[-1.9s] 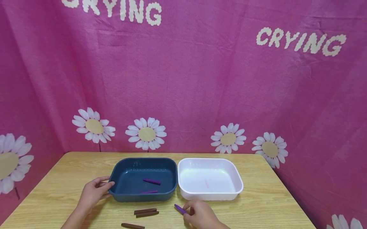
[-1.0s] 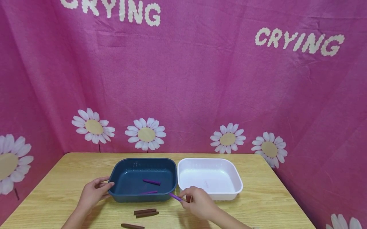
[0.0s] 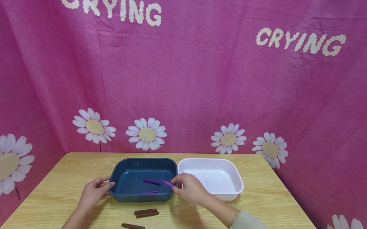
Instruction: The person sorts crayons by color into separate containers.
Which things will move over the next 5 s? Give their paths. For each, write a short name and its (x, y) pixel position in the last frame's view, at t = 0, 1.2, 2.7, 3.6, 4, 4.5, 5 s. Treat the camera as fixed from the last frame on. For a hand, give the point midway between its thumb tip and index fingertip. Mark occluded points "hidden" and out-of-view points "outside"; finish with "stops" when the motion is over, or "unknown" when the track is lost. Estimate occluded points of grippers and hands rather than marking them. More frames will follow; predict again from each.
purple crayon: (169, 184) (161, 174) (152, 186) stops
left hand: (118, 178) (118, 178) (118, 178) (118, 177) (118, 177) (115, 180) (111, 188)
right hand: (174, 183) (166, 174) (158, 172) (162, 168) (172, 165) (189, 165) (211, 162)

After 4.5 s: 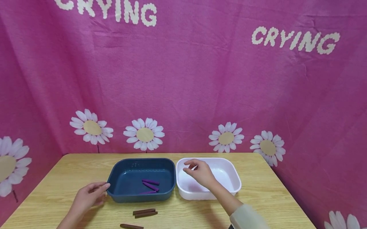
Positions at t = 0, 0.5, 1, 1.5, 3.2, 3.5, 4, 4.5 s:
brown crayon: (132, 226) (132, 226) (132, 226) (132, 226) (134, 225) (136, 220) (141, 215) (145, 210)
left hand: (113, 181) (109, 188) (114, 199) (126, 210) (136, 222) (139, 218) (145, 213) (149, 209)
right hand: (186, 164) (209, 161) (230, 163) (236, 171) stops

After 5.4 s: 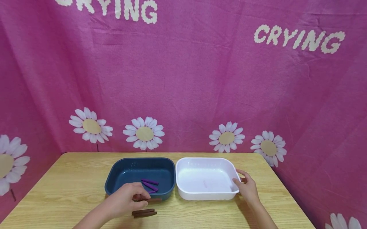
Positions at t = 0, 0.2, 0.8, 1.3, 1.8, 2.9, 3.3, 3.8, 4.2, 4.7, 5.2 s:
brown crayon: (151, 200) (153, 198) (160, 191) (164, 187) (169, 181) (185, 178) (192, 179) (200, 182) (202, 183) (201, 191) (201, 191)
left hand: (154, 199) (155, 196) (162, 189) (166, 186) (171, 181) (185, 177) (192, 178) (199, 181) (202, 182) stops

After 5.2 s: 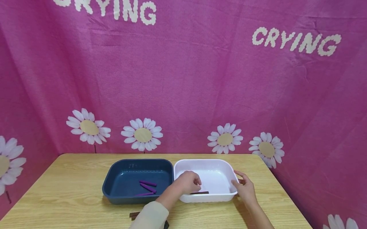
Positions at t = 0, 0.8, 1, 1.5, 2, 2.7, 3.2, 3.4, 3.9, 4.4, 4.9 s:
left hand: (201, 184) (195, 183) (192, 184) (182, 189) (174, 193) (156, 202) (144, 212) (141, 216) (141, 214) (141, 216) (142, 218)

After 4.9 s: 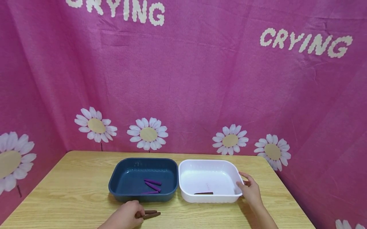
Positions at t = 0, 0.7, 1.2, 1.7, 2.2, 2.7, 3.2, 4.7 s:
brown crayon: (150, 216) (156, 212) (165, 201) (169, 192) (177, 189) (183, 186) (192, 183) (205, 185)
left hand: (147, 216) (154, 213) (162, 202) (167, 193) (173, 189) (179, 185) (187, 183) (201, 184)

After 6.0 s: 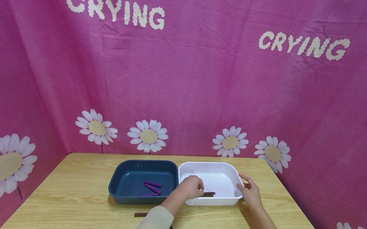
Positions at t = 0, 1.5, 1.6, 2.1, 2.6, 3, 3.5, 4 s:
left hand: (204, 188) (192, 187) (190, 188) (181, 193) (174, 199) (168, 204) (156, 209) (145, 212)

